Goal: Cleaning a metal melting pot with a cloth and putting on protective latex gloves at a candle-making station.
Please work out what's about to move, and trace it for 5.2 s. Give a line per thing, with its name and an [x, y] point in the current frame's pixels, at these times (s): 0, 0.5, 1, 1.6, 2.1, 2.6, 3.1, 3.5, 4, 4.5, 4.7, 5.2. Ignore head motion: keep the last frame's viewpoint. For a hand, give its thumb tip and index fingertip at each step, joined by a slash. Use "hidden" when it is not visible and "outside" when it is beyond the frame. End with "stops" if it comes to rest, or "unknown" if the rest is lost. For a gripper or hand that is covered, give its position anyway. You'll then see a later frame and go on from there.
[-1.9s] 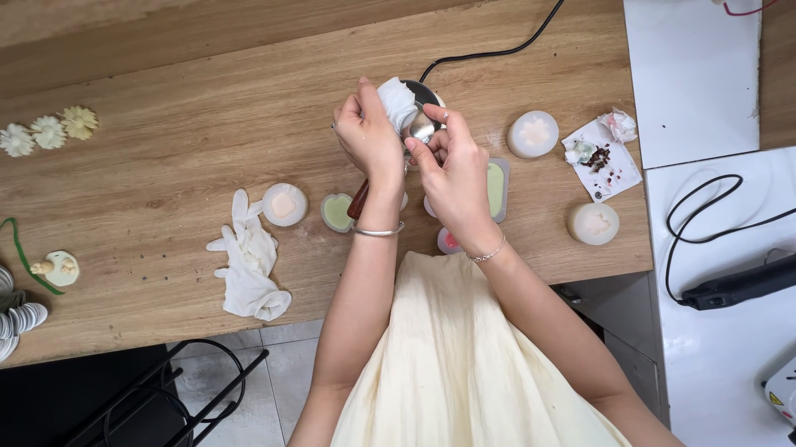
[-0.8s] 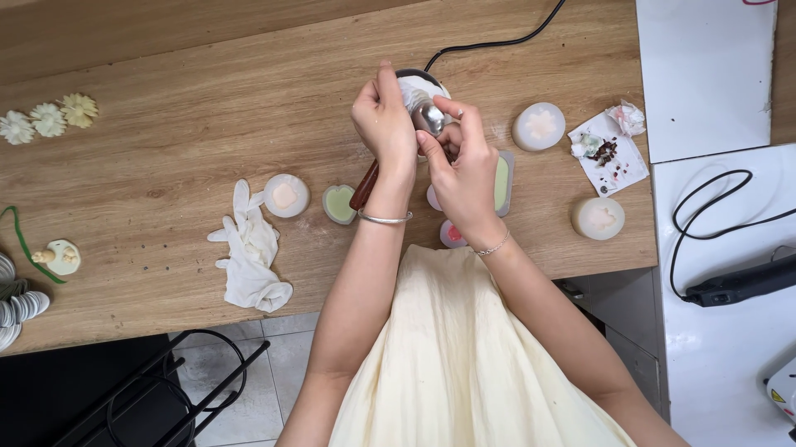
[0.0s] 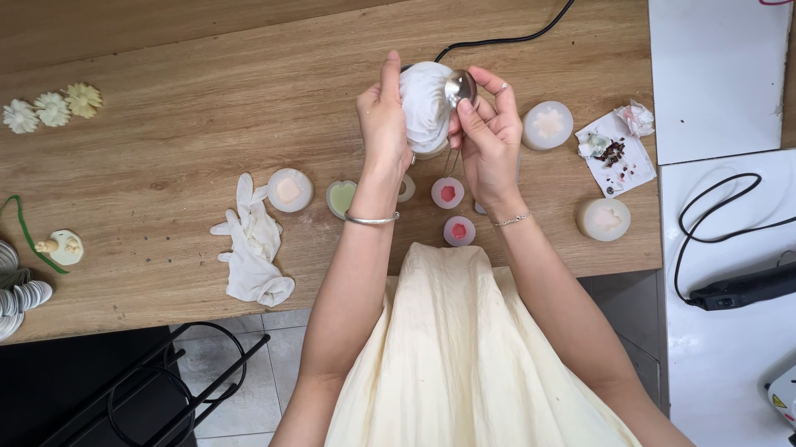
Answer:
white silicone rose mold: [424, 104] [424, 119] [447, 128] [442, 114] [414, 104] [409, 104] [401, 104] [395, 101] [394, 99] [383, 90] [387, 91] [394, 105]
metal spoon: [459, 97] [444, 159] [452, 154] [461, 147] [431, 118] [434, 109] [438, 96] [462, 117] [462, 113] [432, 109] [429, 107] [461, 73]
left hand: [387, 56]/[406, 92] [406, 57]/[422, 91] [440, 65]/[442, 112] [431, 57]/[435, 107] [390, 55]/[407, 108] [381, 56]/[399, 101] [369, 62]/[407, 81] [379, 77]/[400, 67] [364, 67]/[396, 60] [345, 55]/[387, 53] [347, 54]/[391, 53] [364, 65]/[403, 59]
right hand: [461, 103]/[471, 72] [469, 83]/[451, 98] [468, 69]/[458, 94] [469, 55]/[445, 86] [442, 101]/[451, 87] [434, 94]/[448, 91] [439, 84]/[454, 82] [457, 132]/[478, 89] [452, 128]/[440, 124] [427, 125]/[424, 142] [423, 124]/[424, 138] [424, 98]/[434, 81]

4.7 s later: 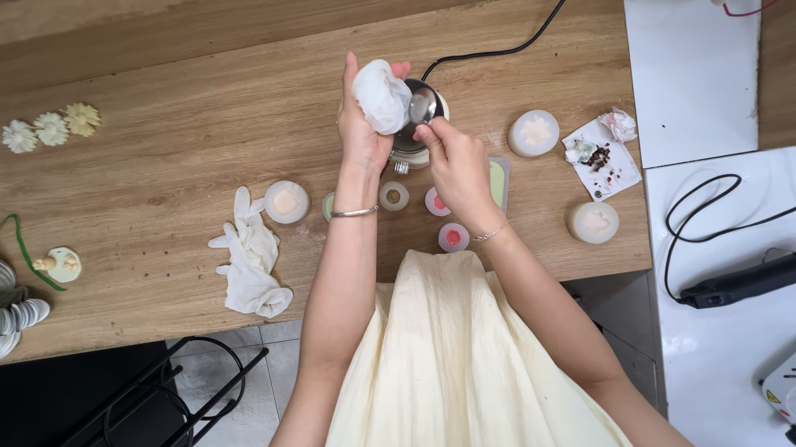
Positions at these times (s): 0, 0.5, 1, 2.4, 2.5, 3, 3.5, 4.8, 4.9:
white silicone rose mold: [382, 97] [388, 110] [404, 108] [289, 158] [283, 188] [371, 236] [397, 224] stops
metal spoon: [423, 112] [453, 78] [465, 85] [443, 115] [426, 105] [457, 84] [529, 142] [500, 167] [492, 168]
left hand: [343, 62]/[385, 61] [359, 73]/[396, 67] [342, 72]/[386, 88] [292, 149]/[284, 145] [287, 181]/[278, 174] [367, 229]/[362, 217] [402, 178]/[372, 164] [407, 169]/[378, 156] [406, 192]/[390, 180]
right hand: [417, 128]/[418, 142] [417, 103]/[427, 87] [429, 106]/[429, 95] [450, 121]/[447, 117] [448, 114]/[438, 110] [484, 98]/[472, 104] [531, 158]/[533, 146] [504, 183]/[512, 177] [501, 180]/[504, 176]

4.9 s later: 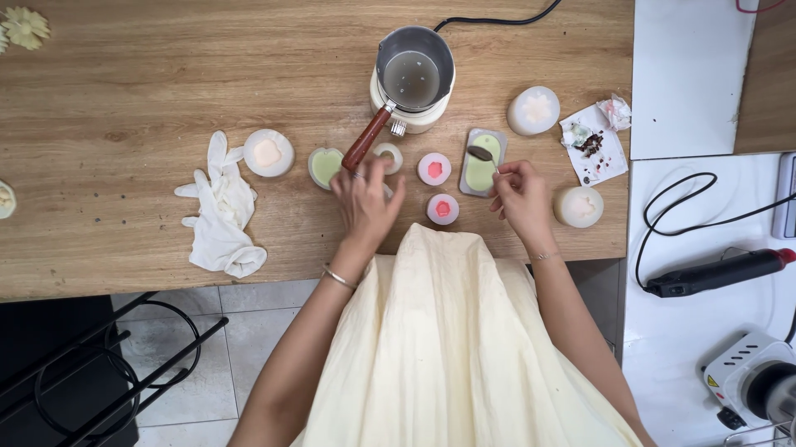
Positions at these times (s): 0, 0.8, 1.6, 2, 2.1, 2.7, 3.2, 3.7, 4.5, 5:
metal spoon: [490, 161] [539, 194] [548, 199] [552, 194] [552, 192] [542, 193] [537, 190] [535, 198] [517, 198] [517, 198]
metal melting pot with wooden handle: [415, 68] [415, 68] [397, 13] [409, 10] stops
cream electric heater: [413, 113] [419, 111] [401, 56] [407, 60] stops
left hand: [404, 178]/[388, 164] [451, 148]/[454, 145] [419, 86]/[417, 95] [433, 133]/[433, 124] [433, 139]/[429, 130] [432, 130]/[432, 131] outside [412, 138]/[409, 115] [411, 181]/[395, 135] [298, 243]/[290, 228]
right hand: [498, 175]/[502, 171] [529, 209]/[535, 203] [531, 210]/[537, 204] [534, 207]/[540, 200] [533, 206]/[539, 199] [528, 207]/[534, 201] [527, 205]/[533, 199] [528, 210]/[534, 207] [459, 134]/[462, 128] [437, 147]/[436, 145]

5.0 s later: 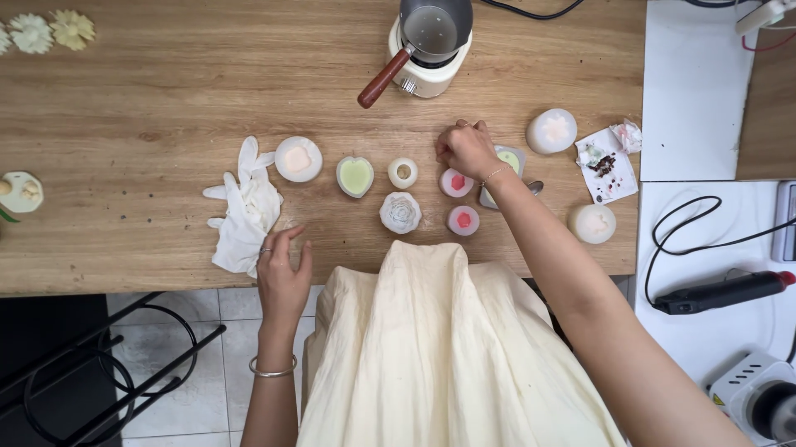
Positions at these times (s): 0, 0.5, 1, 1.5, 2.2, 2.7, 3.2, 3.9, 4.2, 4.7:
left hand: [308, 244]/[302, 229] [318, 243]/[312, 232] [322, 243]/[318, 233] [344, 223]/[340, 212] [363, 134]/[362, 130] [367, 128]/[364, 122] [360, 123]/[365, 114] outside [419, 17]/[440, 0] [340, 161]/[330, 120]
right hand: [443, 160]/[443, 158] [439, 164]/[437, 157] [437, 162]/[439, 159] [426, 45]/[435, 43] [430, 20]/[431, 7] [465, 32]/[460, 24] [507, 118]/[502, 112] [519, 175]/[515, 167] [524, 183]/[520, 174] [468, 198]/[471, 178]

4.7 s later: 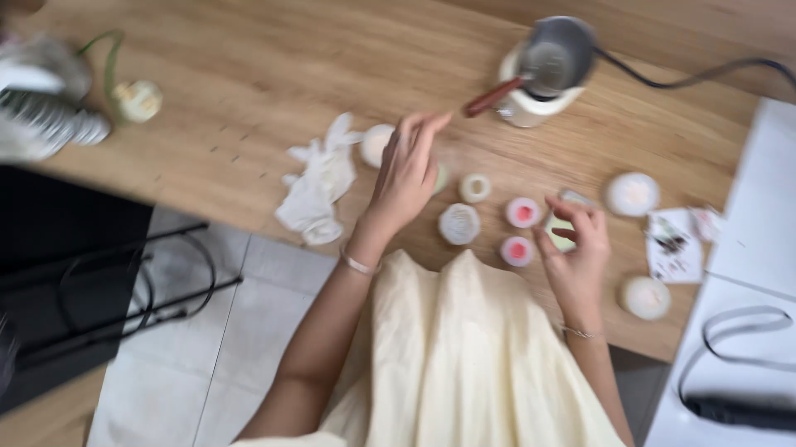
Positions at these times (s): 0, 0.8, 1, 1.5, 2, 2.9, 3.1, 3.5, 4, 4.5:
white latex glove: [315, 199] [333, 203] [348, 173] [416, 95] [412, 111] [478, 133] [460, 140] [434, 148] [435, 164] [429, 170]
left hand: [430, 153]/[438, 114] [308, 204]/[305, 197] [328, 149]/[315, 144] [427, 44]/[413, 46] [411, 56]/[402, 56] [461, 165]/[453, 156] [453, 185]/[451, 183] [451, 202]/[442, 205] [452, 263]/[435, 268] [450, 261]/[444, 264]
right hand: [538, 223]/[547, 205] [331, 209]/[331, 191] [367, 162]/[374, 152] [426, 66]/[435, 64] [422, 113]/[416, 111] [486, 146]/[474, 129] [470, 154]/[462, 146] [437, 160]/[428, 141] [430, 141]/[427, 139] [381, 130]/[392, 123]

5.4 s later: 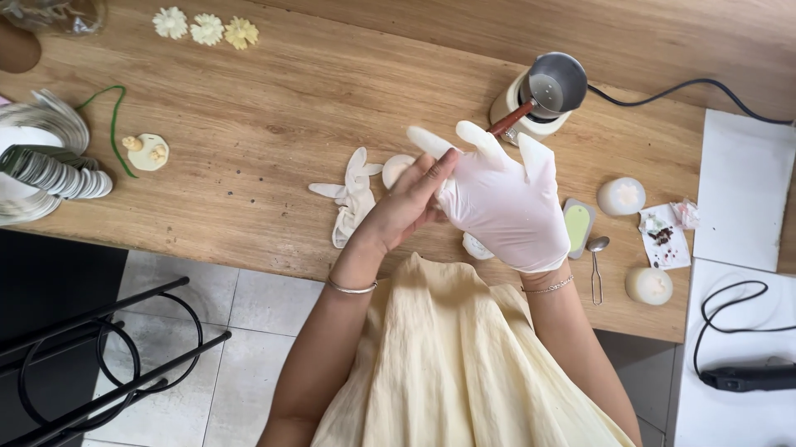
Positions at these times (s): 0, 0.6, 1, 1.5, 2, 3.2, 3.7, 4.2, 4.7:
white latex glove: [500, 202] [524, 230] [512, 235] [528, 212] [516, 192] [461, 118] [520, 136] [536, 139] [523, 142]
left hand: [440, 154]/[459, 159] [418, 145]/[427, 143] [474, 149]/[476, 158] [452, 114]/[434, 104] [523, 266]/[521, 252] [532, 219]/[521, 214] [480, 225]/[475, 218] [490, 209]/[476, 204] [480, 217]/[475, 201]
right hand: [451, 175]/[449, 163] [467, 199]/[467, 163] [471, 217]/[459, 172] [551, 154]/[485, 132] [544, 155]/[521, 126] [478, 57]/[450, 29] [574, 71]/[511, 22] [613, 61]/[556, 8] [608, 93]/[559, 37]

